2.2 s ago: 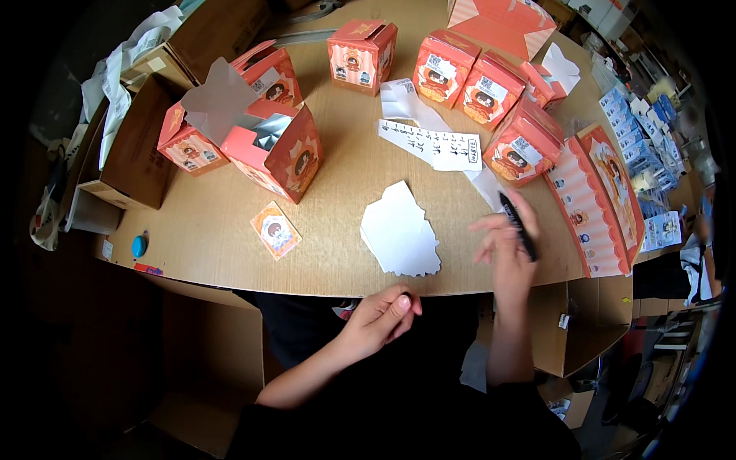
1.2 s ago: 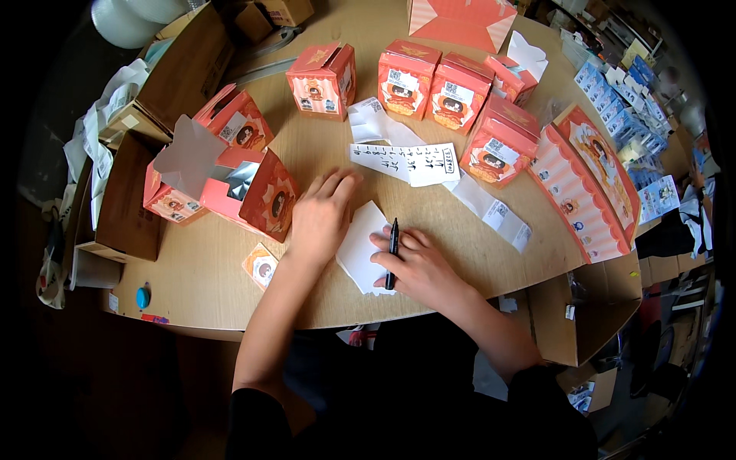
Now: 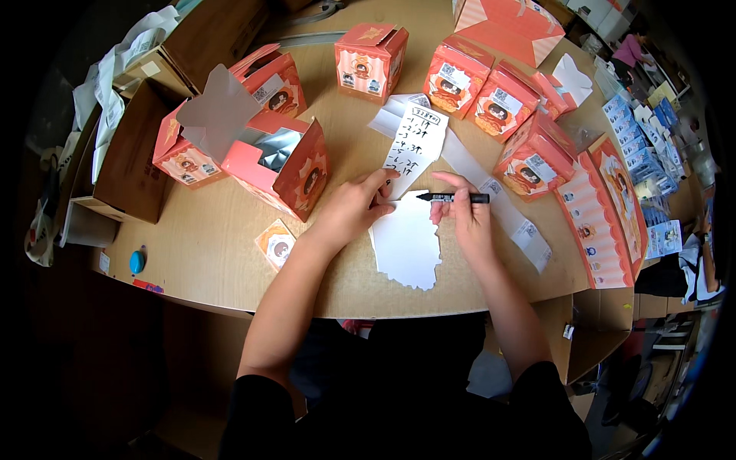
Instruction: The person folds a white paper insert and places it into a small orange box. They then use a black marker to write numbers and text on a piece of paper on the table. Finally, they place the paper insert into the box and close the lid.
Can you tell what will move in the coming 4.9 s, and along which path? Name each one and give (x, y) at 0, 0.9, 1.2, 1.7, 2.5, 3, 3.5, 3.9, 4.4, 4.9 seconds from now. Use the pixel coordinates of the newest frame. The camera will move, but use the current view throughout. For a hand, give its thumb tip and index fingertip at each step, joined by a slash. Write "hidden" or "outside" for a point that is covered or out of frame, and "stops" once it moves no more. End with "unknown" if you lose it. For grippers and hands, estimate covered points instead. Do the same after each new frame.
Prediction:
black marker: (455, 198) (427, 217) (431, 220) (438, 216) (448, 211) (448, 210) (452, 208) (465, 204) (468, 200) (451, 248)
left hand: (389, 210)/(394, 178) (384, 239)/(398, 199) (385, 238)/(399, 198) (385, 238)/(397, 199) (385, 237)/(398, 199) (385, 237)/(399, 199) (384, 237)/(399, 199) (386, 238)/(399, 200) (382, 206)/(384, 181) (389, 208)/(390, 185)
right hand: (452, 185)/(430, 186) (405, 213)/(418, 220) (408, 215)/(419, 222) (414, 210)/(426, 219) (427, 201)/(436, 215) (426, 203)/(436, 216) (432, 199)/(441, 214) (446, 193)/(453, 209) (449, 191)/(446, 196) (428, 247)/(424, 228)

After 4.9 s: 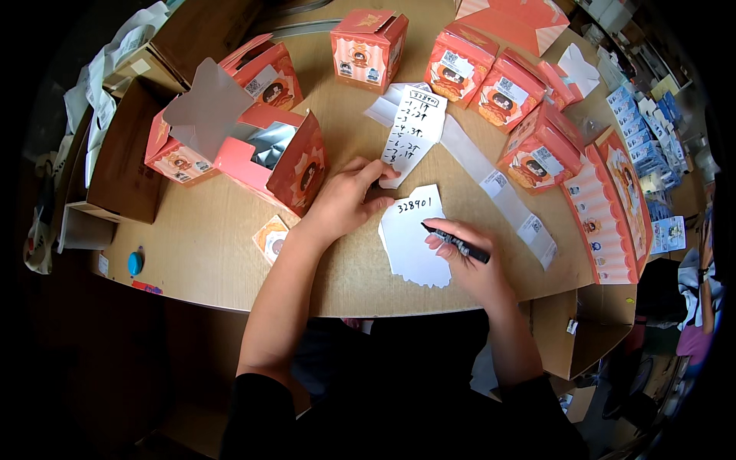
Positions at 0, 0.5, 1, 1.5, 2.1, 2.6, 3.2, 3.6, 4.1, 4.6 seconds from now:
black marker: (457, 243) (425, 223) (437, 222) (443, 216) (448, 216) (432, 237) (434, 238) (442, 235) (439, 237) (444, 232)
left hand: (391, 201)/(392, 177) (391, 214)/(397, 186) (390, 212)/(396, 185) (389, 215)/(394, 188) (389, 214)/(395, 188) (389, 211)/(399, 193) (385, 231)/(400, 195) stops
right hand: (433, 242)/(428, 222) (406, 215)/(413, 226) (417, 213)/(423, 227) (425, 206)/(428, 218) (430, 206)/(433, 218) (411, 232)/(416, 236) (413, 232)/(419, 236) (422, 225)/(426, 234) (419, 227)/(426, 238) (426, 222)/(433, 234)

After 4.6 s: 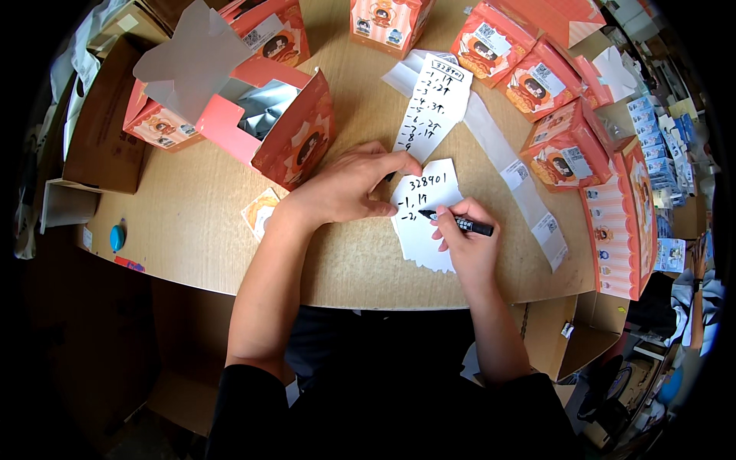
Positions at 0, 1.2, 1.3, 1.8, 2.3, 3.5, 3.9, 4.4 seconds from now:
black marker: (458, 222) (463, 225) (465, 224) (446, 235) (448, 235) (465, 228) (467, 229) (447, 245)
tapered white paper with handwritten numbered list: (435, 107) (455, 109) stops
right hand: (439, 208)/(444, 223) (445, 209)/(449, 225) (446, 208)/(451, 224) (423, 227)/(431, 232) (427, 223)/(437, 233) (445, 214)/(452, 231) (450, 214)/(457, 232) (425, 239)/(432, 241)

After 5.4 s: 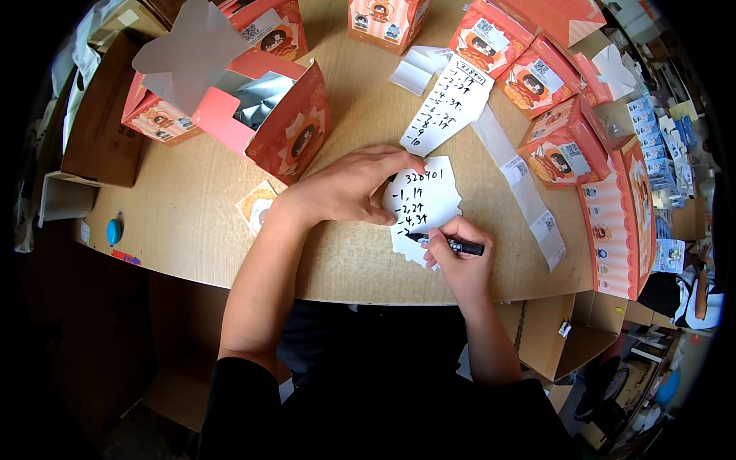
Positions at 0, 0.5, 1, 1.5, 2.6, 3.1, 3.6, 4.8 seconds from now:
black marker: (446, 243) (457, 242) (451, 242) (452, 244) (458, 236) (480, 212) (469, 199) (465, 206)
right hand: (429, 230)/(434, 241) (443, 226)/(445, 243) (436, 227)/(443, 244) (438, 229)/(442, 245) (438, 226)/(444, 235) (458, 201)/(458, 209) (450, 189)/(454, 199) (445, 197)/(450, 207)

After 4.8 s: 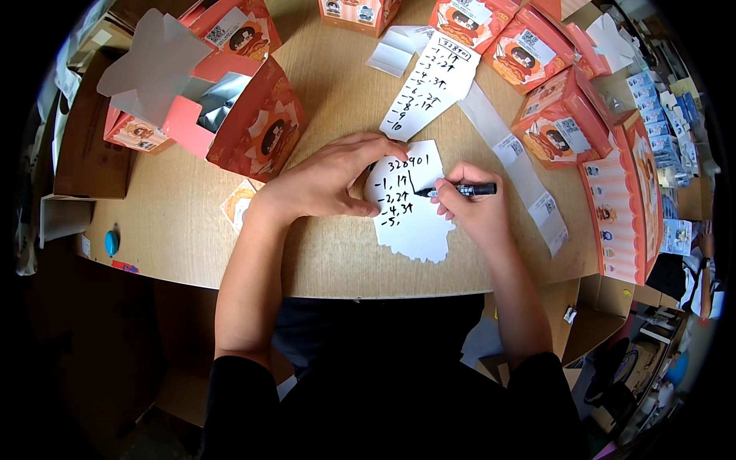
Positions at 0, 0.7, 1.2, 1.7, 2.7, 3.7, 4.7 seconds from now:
black marker: (457, 191) (459, 207) (434, 252) (428, 253) (456, 182) (475, 176) (471, 179)
right hand: (435, 182)/(440, 193) (438, 201)/(445, 212) (412, 241)/(420, 240) (408, 240)/(418, 240) (436, 173)/(442, 182) (458, 163)/(460, 177) (452, 166)/(454, 178)

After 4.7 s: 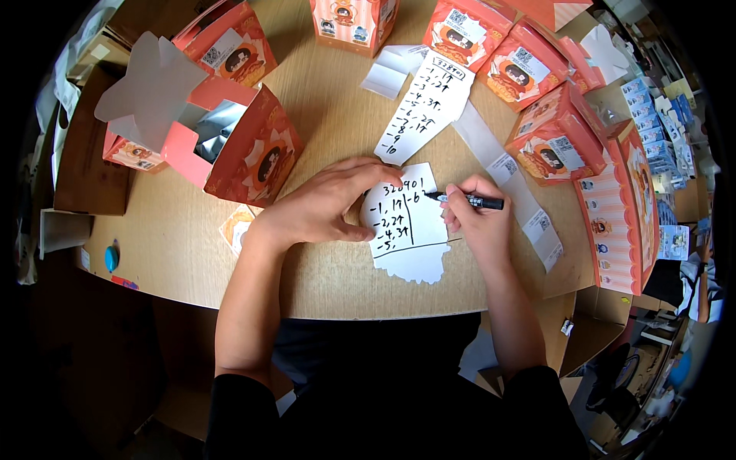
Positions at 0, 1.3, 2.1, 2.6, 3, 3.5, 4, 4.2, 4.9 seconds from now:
black marker: (466, 200) (466, 205) (456, 214) (455, 213) (458, 211) (462, 212) (470, 208) (470, 208) (470, 224)
right hand: (446, 188)/(449, 200) (447, 193)/(453, 205) (436, 207)/(444, 214) (435, 208)/(442, 213) (438, 204)/(446, 213) (445, 201)/(453, 214) (452, 195)/(459, 211) (453, 195)/(460, 210) (452, 213)/(453, 221)

